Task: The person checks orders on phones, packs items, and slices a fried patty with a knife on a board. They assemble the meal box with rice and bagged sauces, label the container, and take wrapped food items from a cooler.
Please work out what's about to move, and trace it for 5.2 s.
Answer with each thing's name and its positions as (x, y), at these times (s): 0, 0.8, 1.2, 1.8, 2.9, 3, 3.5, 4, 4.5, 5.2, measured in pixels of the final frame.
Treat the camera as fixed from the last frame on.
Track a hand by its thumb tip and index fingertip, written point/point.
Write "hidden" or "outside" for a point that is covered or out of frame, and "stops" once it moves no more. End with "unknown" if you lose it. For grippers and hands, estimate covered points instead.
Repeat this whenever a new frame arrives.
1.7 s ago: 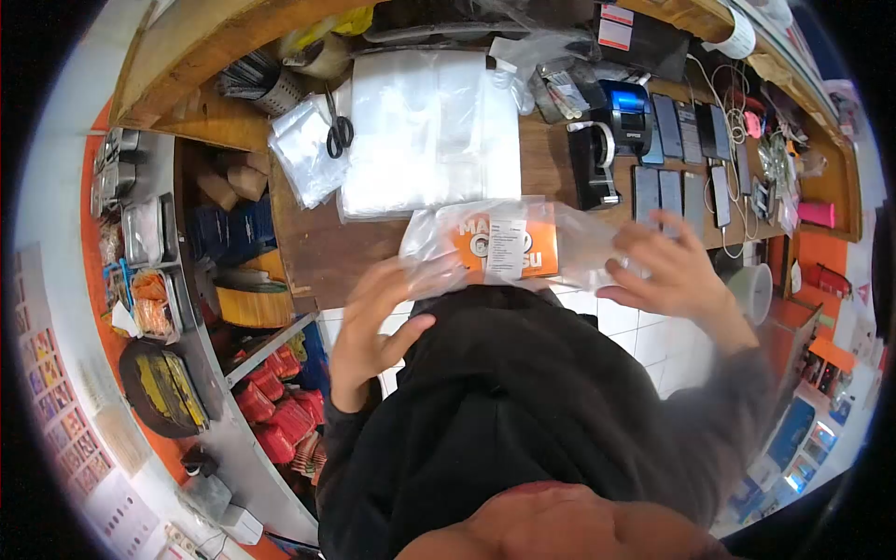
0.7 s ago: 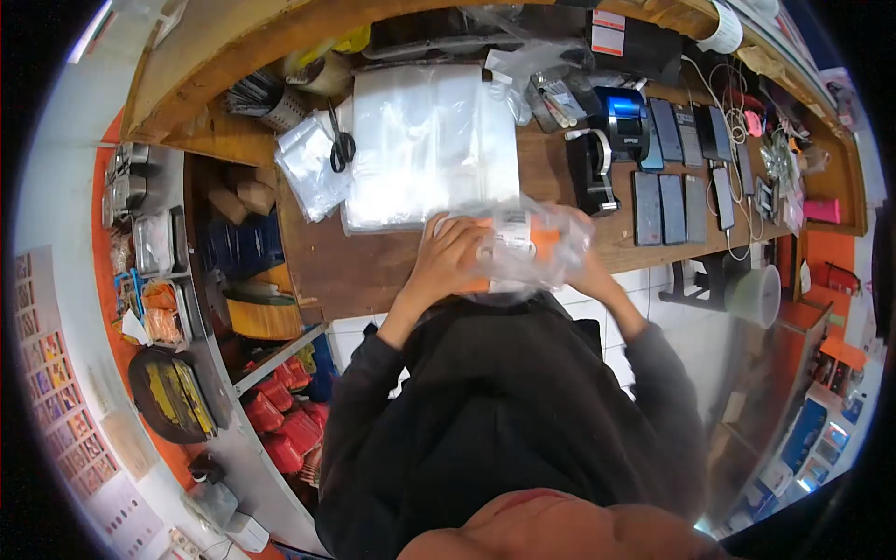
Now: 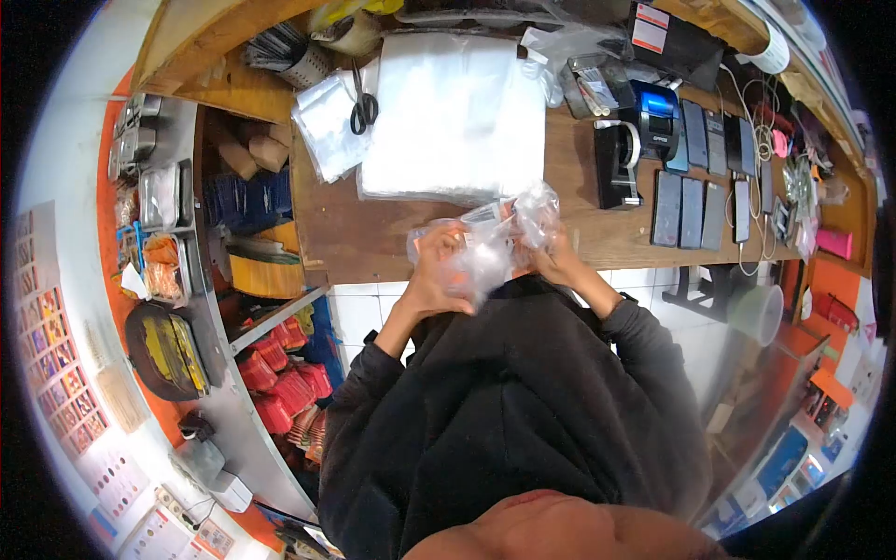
orange meal box in clear plastic bag: (483, 249) (491, 231) (495, 229) (549, 245) (566, 218) (562, 219) (492, 230) (483, 237) (489, 242) (490, 240)
small metal stapler: hidden hidden hidden hidden hidden hidden (603, 76) (596, 96) (517, 235) (491, 275)
left hand: (471, 300)/(441, 224) (505, 282)/(507, 232) (507, 255)/(511, 229) (567, 307)/(580, 281) (591, 237)/(591, 234) (585, 236)/(582, 237) (480, 245)/(484, 239) (487, 232)/(497, 221) (492, 227)/(499, 219) (461, 243)/(477, 237)
right hand: (516, 251)/(506, 228) (541, 263)/(534, 244) (554, 260)/(538, 235) (540, 295)/(523, 258) (590, 83)/(588, 82) (592, 81)/(591, 81) (607, 72)/(604, 74) (595, 86)/(597, 82) (525, 244)/(526, 243) (484, 265)/(484, 274)

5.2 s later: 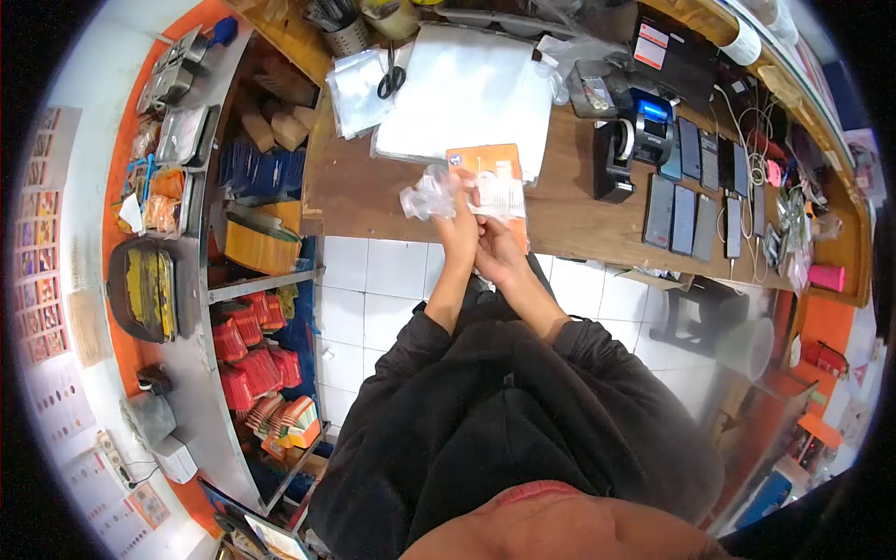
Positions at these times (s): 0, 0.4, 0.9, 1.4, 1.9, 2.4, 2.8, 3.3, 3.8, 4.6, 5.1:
orange meal box in clear plastic bag: (487, 196) (495, 198) (491, 205) (491, 206) (491, 207) (491, 211) (493, 234) (476, 183) (469, 184) stops
white printed order receipt: hidden hidden hidden hidden hidden hidden hidden hidden (673, 239) (613, 227) (541, 237)
small metal stapler: (484, 228) (495, 238) (512, 211) (514, 210) (516, 212) (554, 214) (586, 217) (626, 220) (629, 233) (631, 248) (586, 222)
left hand: (461, 177)/(476, 179) (485, 189)/(483, 187) (484, 199)/(483, 194) (484, 195)/(484, 193) (483, 195)/(483, 192) (496, 206)/(487, 187) (510, 226)/(510, 215) (499, 135)/(452, 137) (692, 231)/(684, 204) (627, 216)/(625, 216) (512, 235)/(514, 237)
right hand: (480, 211)/(478, 217) (491, 231)/(487, 233) (497, 207)/(499, 202) (497, 206)/(498, 202) (499, 204)/(499, 202) (509, 194)/(511, 189) (638, 83)/(637, 82) unknown

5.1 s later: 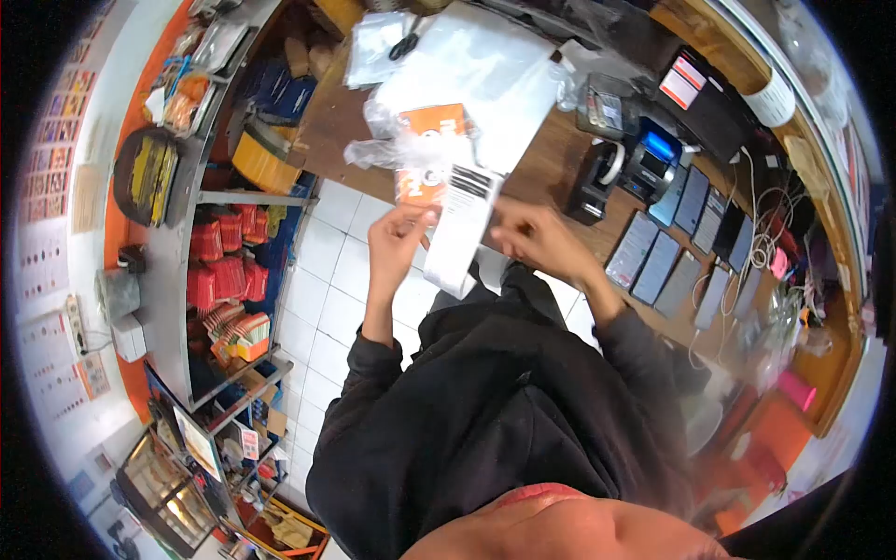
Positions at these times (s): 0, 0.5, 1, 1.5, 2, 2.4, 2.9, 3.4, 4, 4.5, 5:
orange meal box in clear plastic bag: (433, 154) (433, 162) (621, 195) hidden hidden hidden hidden hidden hidden hidden hidden
white printed order receipt: (461, 227) (433, 182) (663, 270) hidden hidden hidden hidden hidden hidden hidden hidden
left hand: (434, 216)/(437, 219) (387, 194)/(384, 189) (584, 135)/(605, 91) (451, 198)/(462, 198) (417, 326)/(425, 317) (469, 413)/(468, 403) (456, 492)/(456, 485) (454, 532)/(454, 527) outside/(415, 559) outside outside
right hand: (496, 234)/(485, 200) (468, 163)/(468, 118) (687, 194)/(713, 153) unknown

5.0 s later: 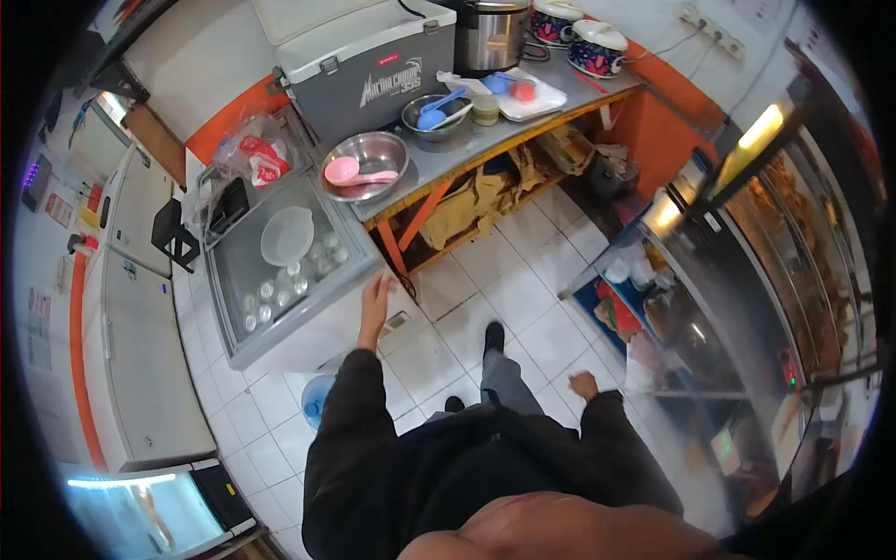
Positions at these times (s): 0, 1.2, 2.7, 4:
white paper-wrapped rice ball: hidden (376, 54) (346, 82) (458, 67)
white paper-wrapped rice ball: hidden (335, 51) (428, 4) hidden
left hand: (387, 276)/(392, 282) (312, 66)/(316, 69) (352, 69)/(332, 90) (460, 59)/(446, 73)
right hand: (566, 383)/(570, 381) (385, 52)/(369, 52) outside (454, 82)/(447, 70)

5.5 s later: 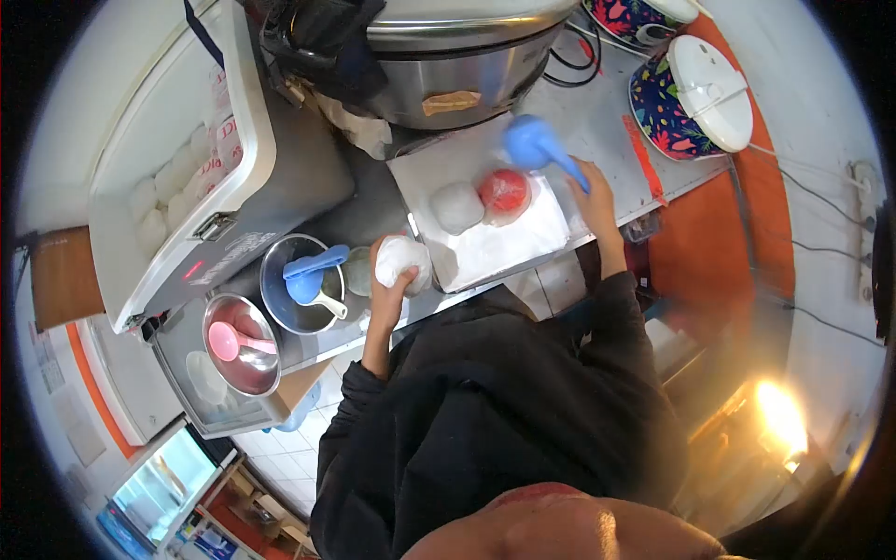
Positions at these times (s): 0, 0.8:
white paper-wrapped rice ball: (402, 263) (433, 268)
blue plastic rice scoop: (538, 147) (554, 133)
small red plastic cup: (504, 193) (566, 184)
left hand: (415, 268)/(397, 236) (442, 276)/(437, 241)
right hand: (568, 176)/(570, 159) (558, 194)/(566, 156)

